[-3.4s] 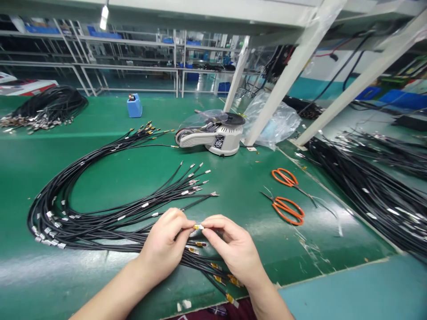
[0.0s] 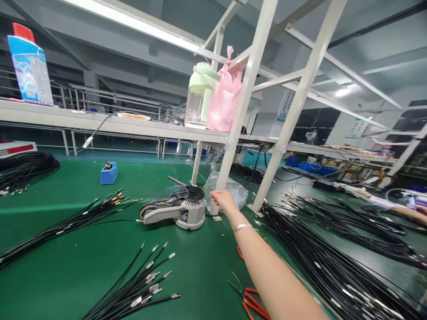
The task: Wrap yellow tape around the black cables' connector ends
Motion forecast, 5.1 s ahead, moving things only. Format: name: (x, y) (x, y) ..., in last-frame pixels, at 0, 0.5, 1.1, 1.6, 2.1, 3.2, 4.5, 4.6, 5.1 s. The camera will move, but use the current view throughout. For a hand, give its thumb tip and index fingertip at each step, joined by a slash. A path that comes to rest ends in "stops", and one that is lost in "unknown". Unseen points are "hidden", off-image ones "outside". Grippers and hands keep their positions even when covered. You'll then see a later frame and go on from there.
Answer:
right hand: (211, 190)/(208, 191) (207, 181)/(206, 182) outside outside outside outside outside outside outside

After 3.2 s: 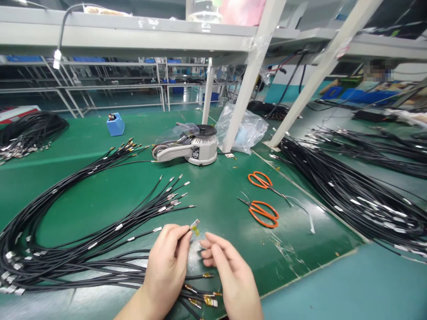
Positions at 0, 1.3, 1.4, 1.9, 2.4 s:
black cable with metal connector: (194, 225) (194, 229) (194, 229) (194, 237) (193, 260)
piece of yellow tape: (195, 230) (192, 233) (191, 233) (192, 240) (191, 263)
left hand: (188, 236)/(193, 230) (192, 233)/(188, 247) (192, 233)/(189, 247) (193, 239)/(186, 257) (195, 260)/(187, 277)
right hand: (212, 243)/(205, 235) (196, 235)/(194, 243) (195, 235)/(193, 243) (193, 240)/(194, 248) (193, 257)/(194, 261)

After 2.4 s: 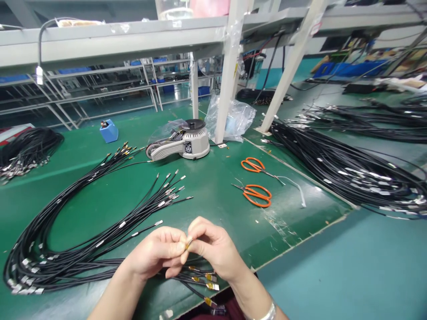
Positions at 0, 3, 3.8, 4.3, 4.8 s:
left hand: (189, 241)/(185, 258) (142, 226)/(146, 225) (136, 232)/(149, 227) (136, 230)/(147, 224) (136, 229)/(146, 220)

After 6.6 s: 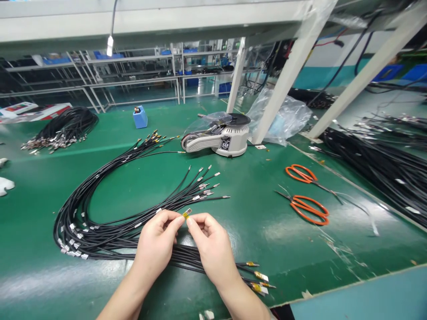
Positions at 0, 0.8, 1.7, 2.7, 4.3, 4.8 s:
black cable with metal connector: (187, 212) (186, 214) (184, 227) hidden hidden hidden
left hand: (184, 217)/(184, 224) (187, 216)/(183, 227) (188, 226)/(183, 241) (190, 198)/(194, 203) unknown

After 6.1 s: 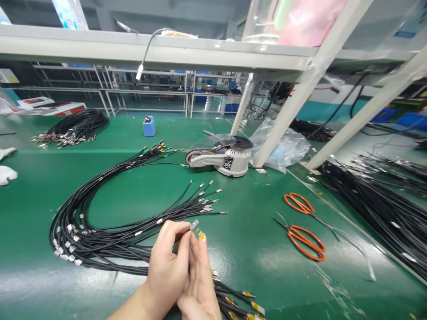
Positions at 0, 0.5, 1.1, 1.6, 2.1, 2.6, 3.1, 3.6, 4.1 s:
piece of yellow tape: (201, 235) (198, 233) (197, 232) (192, 226) (195, 230) (194, 231) (192, 231) (191, 230) (193, 234)
left hand: (187, 233)/(192, 232) (186, 234)/(196, 239) (186, 234)/(195, 230) (184, 232)/(192, 226) (187, 233)/(192, 231) (188, 230)/(190, 237) (191, 230)/(189, 237) (192, 228)/(188, 239) (195, 234)/(189, 245)
right hand: (177, 295)/(194, 237) (174, 294)/(189, 239) (172, 287)/(190, 236) (204, 253)/(195, 243) (194, 233)/(193, 240) (196, 234)/(193, 238) (194, 232)/(192, 236) (194, 231)/(192, 235) (193, 235)/(192, 240)

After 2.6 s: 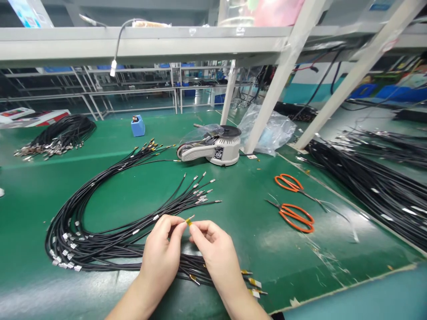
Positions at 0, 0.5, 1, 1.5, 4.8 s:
right hand: (190, 224)/(188, 228) (189, 223)/(187, 227) (188, 222)/(186, 226) (187, 225)/(187, 231) (223, 137)/(221, 139)

